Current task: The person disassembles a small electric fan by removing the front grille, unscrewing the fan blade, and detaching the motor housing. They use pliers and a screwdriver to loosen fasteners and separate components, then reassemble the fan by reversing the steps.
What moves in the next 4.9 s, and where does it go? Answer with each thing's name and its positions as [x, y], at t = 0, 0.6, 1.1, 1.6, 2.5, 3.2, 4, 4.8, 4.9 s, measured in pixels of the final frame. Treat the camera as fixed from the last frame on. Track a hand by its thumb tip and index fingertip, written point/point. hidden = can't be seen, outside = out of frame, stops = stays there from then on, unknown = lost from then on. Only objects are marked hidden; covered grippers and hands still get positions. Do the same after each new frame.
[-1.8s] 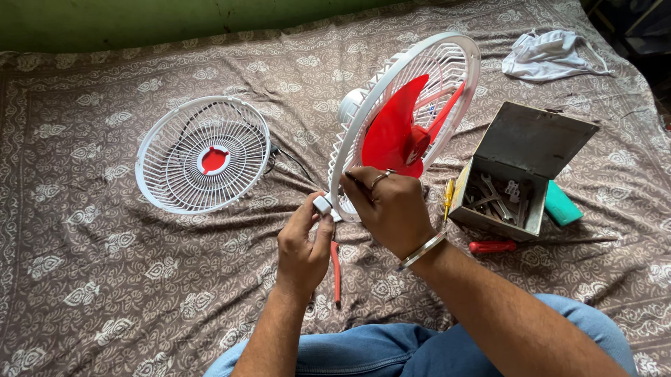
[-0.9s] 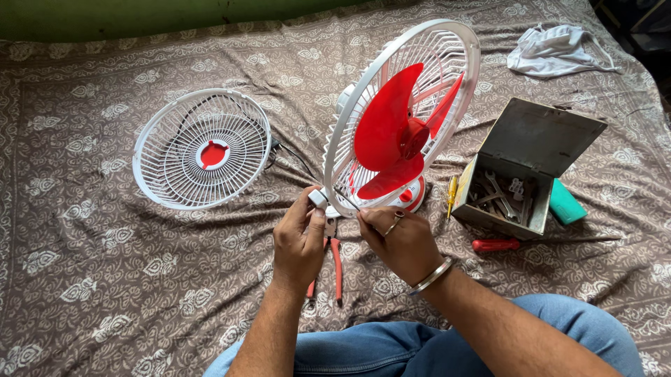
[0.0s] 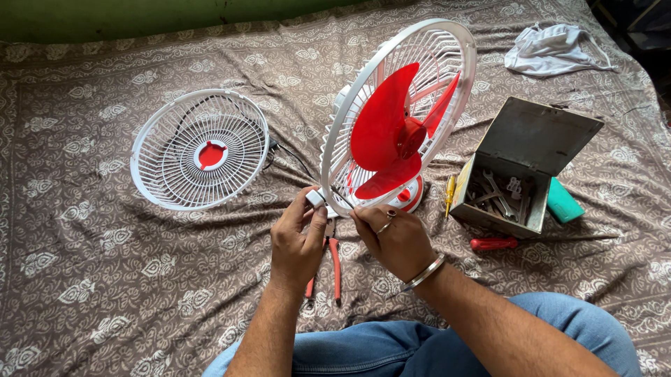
small metal wrench: [347, 201] [346, 195] [345, 191] [338, 185] [346, 196] [349, 206] hidden hidden hidden
right hand: [355, 218]/[360, 212] [355, 207]/[358, 199] [352, 200]/[356, 192] [341, 184]/[347, 172] [353, 206]/[355, 198] [365, 193]/[358, 185] [336, 182]/[336, 192] [340, 182]/[337, 190] [342, 182]/[339, 192]

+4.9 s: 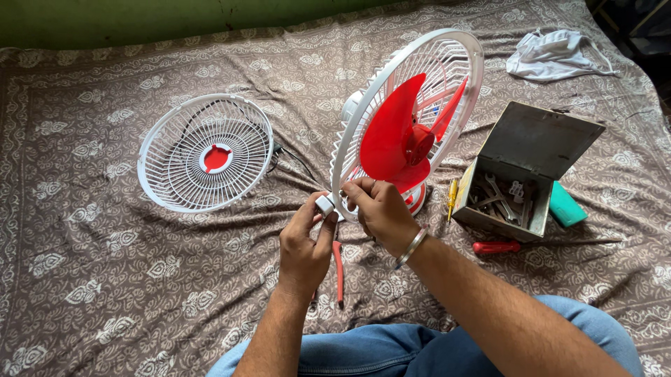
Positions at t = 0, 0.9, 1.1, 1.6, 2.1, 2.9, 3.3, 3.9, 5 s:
white table fan with red blades: [406, 129] [408, 130] [411, 131] [403, 132] [388, 129] [394, 131] [396, 130] [474, 175] [479, 172]
red-handled pliers: [338, 263] [338, 263] [338, 263] [338, 263] [338, 263] [338, 263] [338, 263] hidden [256, 242]
left hand: [334, 212]/[328, 192] [338, 213]/[330, 193] [339, 216]/[332, 195] [334, 211]/[331, 192] [347, 213]/[316, 185] [339, 199]/[315, 181] [346, 206]/[322, 184] [397, 254]/[396, 226] [289, 235]/[259, 216]
right hand: [346, 187]/[343, 197] [345, 189]/[344, 197] [347, 188]/[344, 189] [353, 208]/[356, 203] [469, 178]/[461, 171] [461, 169]/[448, 169] [491, 137]/[479, 147] [598, 132]/[545, 136] [591, 134]/[569, 123]

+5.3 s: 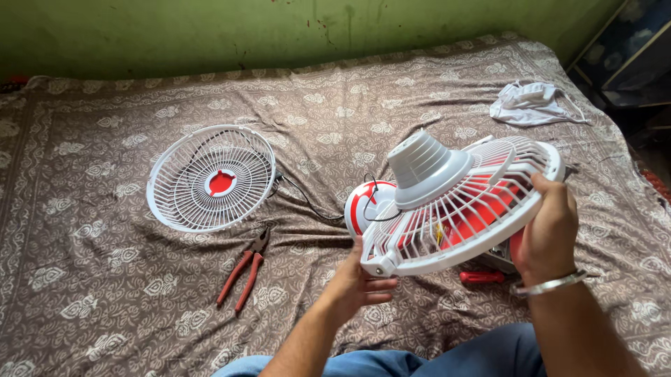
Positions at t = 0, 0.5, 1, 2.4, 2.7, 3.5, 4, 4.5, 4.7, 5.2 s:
white table fan with red blades: [453, 203] [404, 191] [381, 214] [356, 249] [369, 252] [364, 239] [354, 234] stops
open metal toolbox with tools: [499, 253] [499, 253] [499, 253] [499, 253] [499, 253] [499, 253] [499, 253] [521, 227] [532, 224] [524, 223]
left hand: [356, 242]/[382, 258] [333, 244]/[340, 227] [317, 240]/[321, 224] [286, 222]/[290, 249] [297, 219]/[304, 245] [302, 224]/[294, 233] [300, 220]/[271, 216] [299, 225]/[271, 222] [297, 223]/[271, 221] [297, 218]/[282, 215]
right hand: [543, 178]/[530, 169] [494, 200]/[477, 188] [458, 218]/[432, 222] [411, 237]/[412, 245] [425, 243]/[434, 257] [418, 235]/[431, 243] [422, 244]/[451, 232] [460, 249]/[464, 250] [486, 250]/[490, 251] [454, 244]/[455, 222]

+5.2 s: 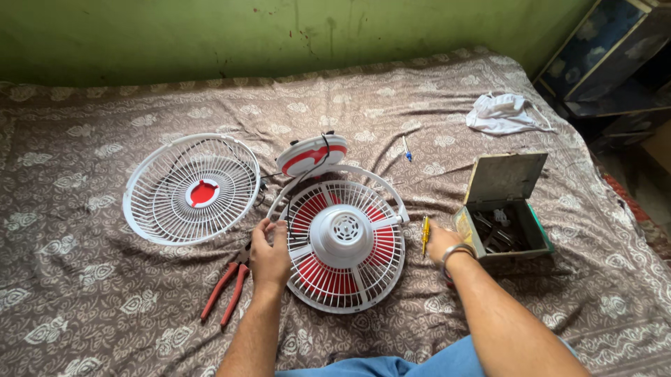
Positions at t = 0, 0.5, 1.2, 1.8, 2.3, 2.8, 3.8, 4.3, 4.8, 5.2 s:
small yellow screwdriver: [426, 235] [413, 239] [371, 211] [364, 214] [358, 219] [352, 218] [347, 220] [346, 221] [356, 212] [354, 213]
left hand: [280, 224]/[264, 222] [286, 224]/[281, 221] [343, 255]/[322, 221] [344, 256]/[324, 222] [345, 256]/[322, 221] [346, 257]/[322, 221] [348, 241]/[338, 214] [340, 231]/[336, 209] [355, 225]/[336, 188] [342, 228]/[342, 190]
right hand: [434, 245]/[434, 224] [420, 246]/[419, 233] [372, 212]/[385, 194] [362, 217]/[376, 199] [353, 224]/[368, 205] [350, 224]/[354, 197] [352, 216]/[345, 195] [330, 227]/[353, 222] [345, 219]/[347, 206] [347, 222]/[341, 206]

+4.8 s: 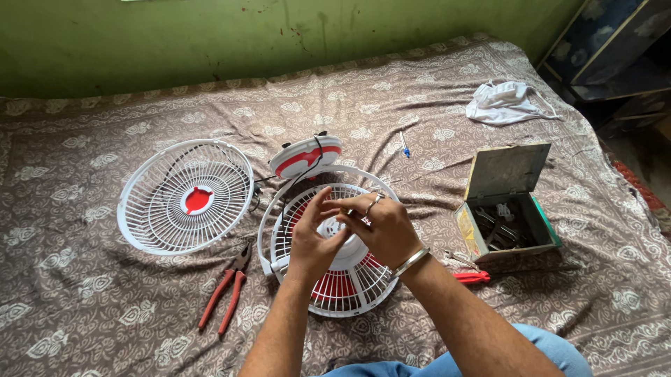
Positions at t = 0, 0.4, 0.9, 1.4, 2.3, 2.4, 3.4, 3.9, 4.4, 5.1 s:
left hand: [350, 226]/[329, 188] [336, 229]/[335, 190] [346, 223]/[329, 186] [352, 253]/[325, 196] [353, 251]/[321, 199] [348, 242]/[325, 200] [336, 225]/[339, 207] stops
right hand: [338, 220]/[340, 206] [339, 223]/[332, 207] [340, 212]/[342, 198] [342, 211]/[343, 197] [339, 216]/[330, 193] [340, 214]/[331, 193] [337, 221]/[329, 199] [335, 222]/[327, 203] [340, 216]/[344, 201] [339, 218]/[339, 201]

